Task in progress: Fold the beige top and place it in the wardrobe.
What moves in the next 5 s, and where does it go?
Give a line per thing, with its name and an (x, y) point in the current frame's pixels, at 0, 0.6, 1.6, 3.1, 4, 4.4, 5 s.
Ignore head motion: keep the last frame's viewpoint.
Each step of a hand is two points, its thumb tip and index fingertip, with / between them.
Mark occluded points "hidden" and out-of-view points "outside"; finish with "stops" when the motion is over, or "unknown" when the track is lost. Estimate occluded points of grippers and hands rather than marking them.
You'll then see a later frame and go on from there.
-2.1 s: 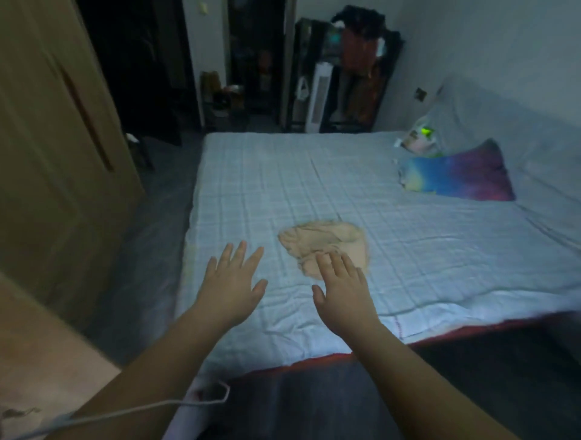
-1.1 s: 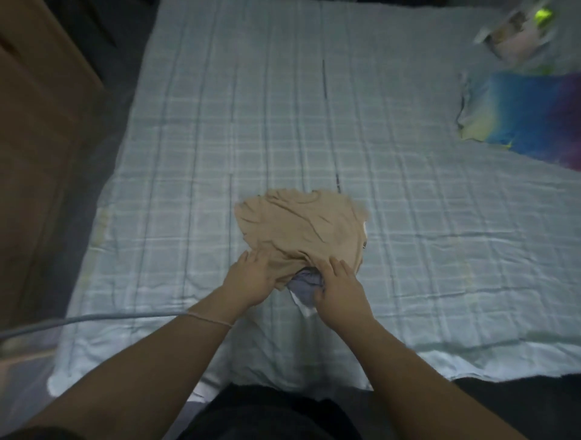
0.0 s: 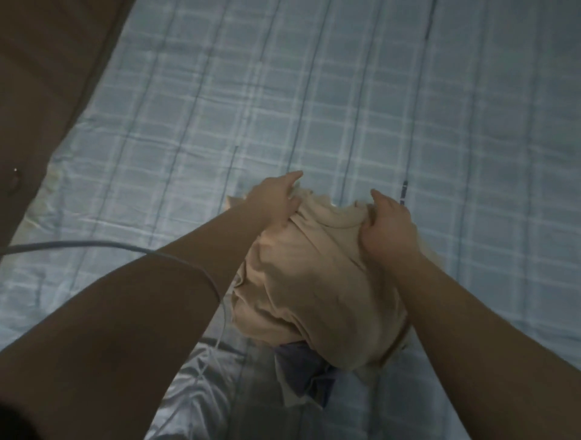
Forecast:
beige long-sleeved top: (322, 277) (337, 312) hidden outside (563, 301) (567, 305) (559, 322)
left hand: (299, 198)/(298, 172) (279, 232)/(279, 227) unknown
right hand: (369, 217)/(374, 194) (426, 273)/(416, 264) unknown

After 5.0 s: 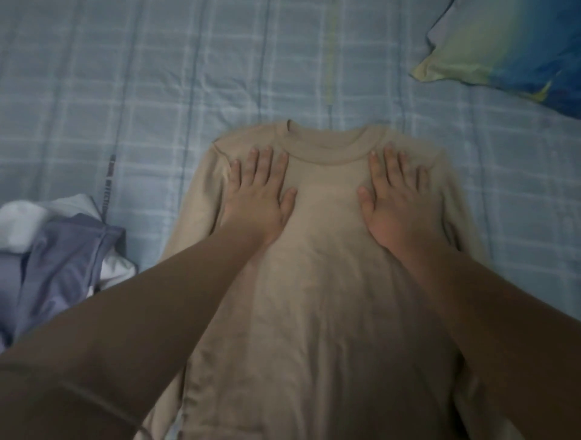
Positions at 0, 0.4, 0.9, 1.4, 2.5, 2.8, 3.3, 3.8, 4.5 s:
beige long-sleeved top: (322, 290) (323, 301) (325, 312) (310, 326) outside (93, 323) (178, 326) (312, 292) (327, 287)
left hand: (291, 187)/(280, 153) (282, 337)/(277, 293) (262, 419)/(262, 373) outside/(138, 410) outside outside outside (220, 252)/(219, 213) (347, 233)/(342, 197)
right hand: (363, 188)/(376, 156) (353, 333)/(367, 289) (368, 431)/(380, 385) outside/(261, 384) outside outside outside (290, 199)/(286, 204) (455, 214)/(464, 190)

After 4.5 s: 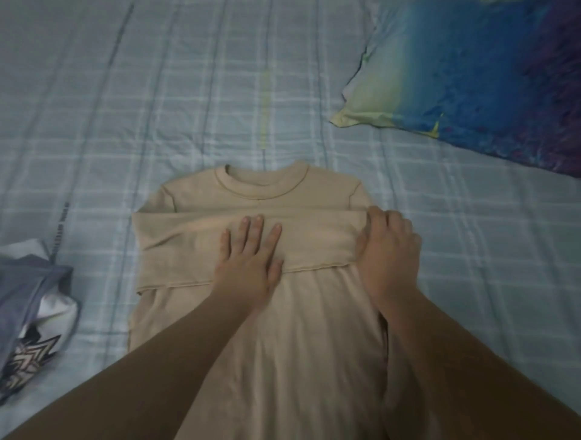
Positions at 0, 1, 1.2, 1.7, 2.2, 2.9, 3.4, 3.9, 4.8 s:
beige long-sleeved top: (272, 313) (251, 323) (260, 334) (317, 300) (337, 282) (388, 261) (367, 276) (336, 285) (296, 314)
left hand: (279, 258)/(274, 226) (388, 422)/(388, 369) (402, 422)/(395, 372) (571, 323)/(559, 283) (523, 270)/(513, 248) (522, 247)/(512, 249) (521, 233)/(515, 231) (540, 314)/(527, 278) (408, 261)/(413, 255)
right hand: (368, 234)/(374, 213) (453, 435)/outside (462, 439)/outside outside outside outside outside outside (428, 281)/(433, 242)

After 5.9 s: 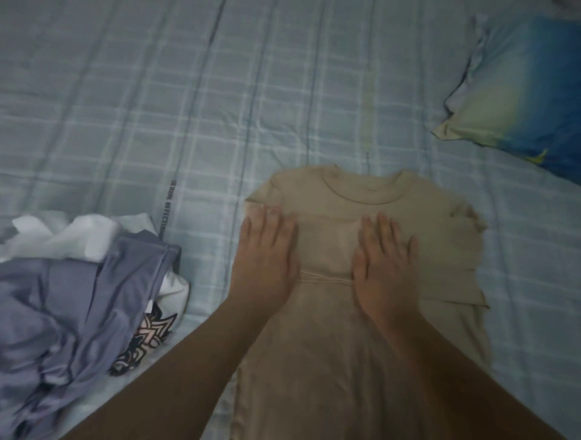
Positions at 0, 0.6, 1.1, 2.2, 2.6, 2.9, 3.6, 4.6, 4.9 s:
beige long-sleeved top: (350, 308) (352, 339) (374, 379) outside outside (403, 407) (369, 301) stops
left hand: (290, 252)/(288, 218) (289, 298)/(285, 265) outside outside outside (209, 360)/(217, 364) (268, 240)/(255, 211) (358, 272)/(351, 235) (304, 337)/(295, 297)
right hand: (361, 249)/(369, 221) (387, 301)/(396, 268) outside outside outside (580, 369)/(565, 349) (457, 244)/(457, 231) (385, 268)/(387, 238) (432, 341)/(436, 306)

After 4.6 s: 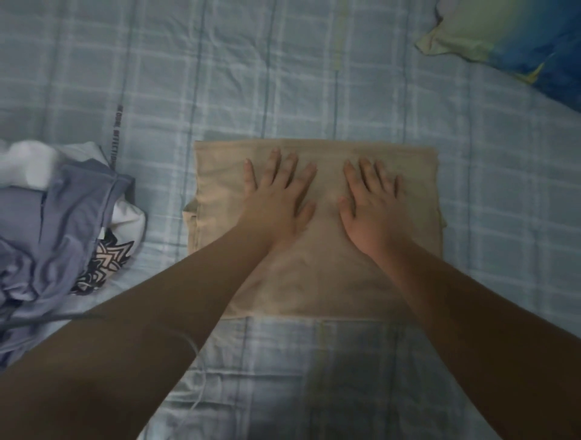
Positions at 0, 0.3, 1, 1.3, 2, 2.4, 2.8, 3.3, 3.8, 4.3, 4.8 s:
beige long-sleeved top: (318, 231) (319, 231) (327, 229) (325, 221) (337, 246) (249, 220) (235, 228) (230, 226) (239, 229) (242, 230) (258, 320)
left hand: (313, 201)/(309, 164) (257, 262)/(249, 225) (381, 224)/(380, 205) (458, 196)/(421, 159) (423, 159)/(411, 144) (216, 161)/(206, 128) (200, 174)/(185, 147) (216, 288)/(225, 254) (218, 305)/(223, 268) (202, 305)/(233, 270) (214, 415)/(237, 369)
right hand: (343, 198)/(350, 167) (380, 266)/(391, 235) (433, 293)/(446, 273) (429, 284)/(439, 287) (403, 289)/(414, 281) (192, 298)/(200, 262) (157, 286)/(176, 280) (253, 271)/(263, 237) (257, 298)/(270, 259) (282, 303)/(267, 270) (302, 399)/(296, 366)

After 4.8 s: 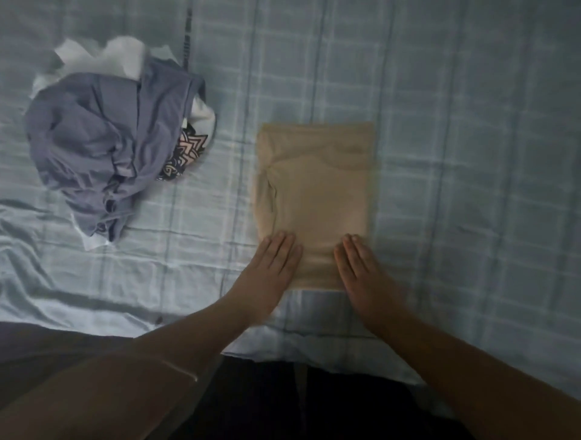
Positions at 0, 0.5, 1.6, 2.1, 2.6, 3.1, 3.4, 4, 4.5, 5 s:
beige long-sleeved top: (314, 205) (316, 178) (329, 150) (317, 163) (311, 159) (304, 181) (270, 199) hidden hidden hidden
left hand: (278, 276)/(295, 245) (274, 209)/(271, 217) (294, 153)/(288, 113) (306, 167)/(296, 134) (280, 140)/(261, 169) (253, 173)/(262, 179) outside/(83, 190) unknown
right hand: (350, 270)/(342, 250) (368, 209)/(358, 204) (374, 140)/(380, 109) (336, 166)/(345, 137) (349, 138)/(374, 171) (358, 181)/(349, 184) (505, 247)/(472, 190) unknown

